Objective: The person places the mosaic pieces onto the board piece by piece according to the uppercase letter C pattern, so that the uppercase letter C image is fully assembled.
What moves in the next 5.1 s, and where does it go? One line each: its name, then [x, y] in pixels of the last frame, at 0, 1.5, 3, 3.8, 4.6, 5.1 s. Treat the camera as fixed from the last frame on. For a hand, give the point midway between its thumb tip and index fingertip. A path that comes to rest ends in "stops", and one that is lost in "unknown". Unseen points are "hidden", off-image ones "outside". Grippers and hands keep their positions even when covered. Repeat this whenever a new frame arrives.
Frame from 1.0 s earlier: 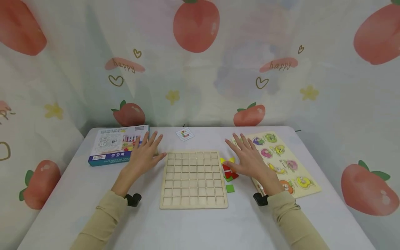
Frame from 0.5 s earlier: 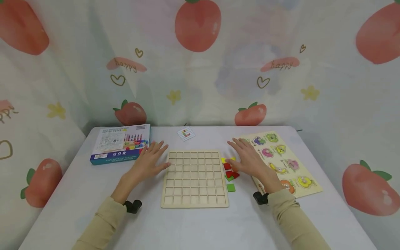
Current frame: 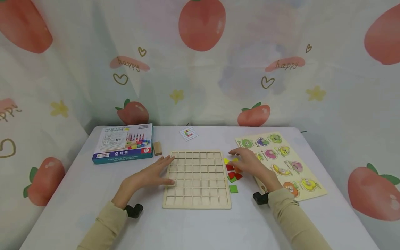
yellow quarter-circle tile: [226, 161] [225, 159] [207, 161] stops
right hand: [236, 158] [231, 157] [212, 159] [218, 157] [235, 156] [238, 163]

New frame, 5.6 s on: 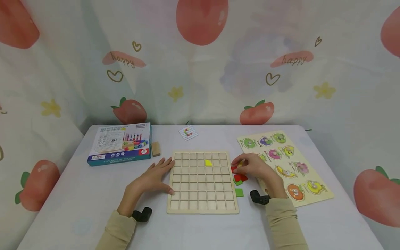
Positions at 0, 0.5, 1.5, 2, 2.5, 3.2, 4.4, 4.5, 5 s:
red square tile: [234, 169] [235, 169] [228, 162] [223, 159] [219, 159] [206, 161] [200, 163] stops
right hand: [240, 167] [241, 169] [235, 160] [231, 157] [227, 157] [213, 160] [218, 159] [221, 159] [239, 159]

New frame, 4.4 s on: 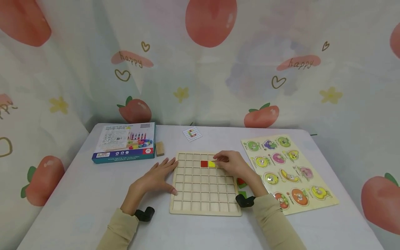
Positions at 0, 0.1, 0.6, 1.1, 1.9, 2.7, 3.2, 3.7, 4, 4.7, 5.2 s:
yellow quarter-circle tile: hidden hidden hidden [245, 166] [244, 165] [235, 162] [222, 159] [207, 159] [201, 160] [197, 164] [197, 165]
right hand: [222, 161] [225, 161] [242, 161] [251, 162] [252, 166] [243, 162] [229, 158] [215, 158] [209, 158] [204, 160] [204, 161]

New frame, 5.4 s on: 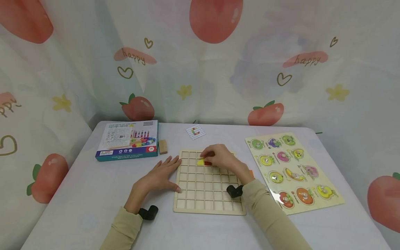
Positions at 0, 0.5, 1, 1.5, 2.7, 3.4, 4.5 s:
right hand: [210, 158] [220, 158] [235, 164] [250, 167] [256, 173] [254, 171] [251, 183]

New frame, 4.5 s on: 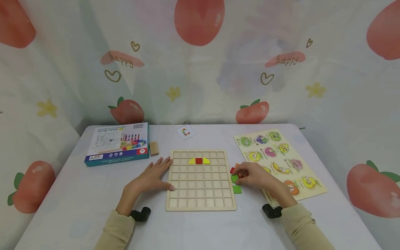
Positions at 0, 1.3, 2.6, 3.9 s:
green square tile: [235, 178] [222, 171] [198, 166] [191, 167]
right hand: [241, 179] [228, 168] [206, 165] [201, 167]

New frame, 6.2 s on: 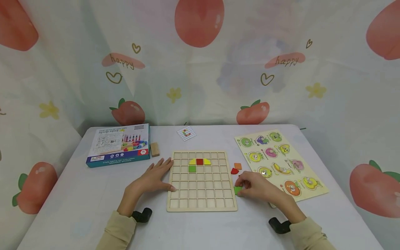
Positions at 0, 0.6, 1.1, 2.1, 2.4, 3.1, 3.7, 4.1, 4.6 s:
green square tile: [238, 190] [234, 184] [223, 178] [204, 172] [199, 171] [192, 176] stops
right hand: [243, 189] [240, 182] [229, 175] [212, 171] [208, 171] [199, 176] [199, 176] [203, 172] [214, 165]

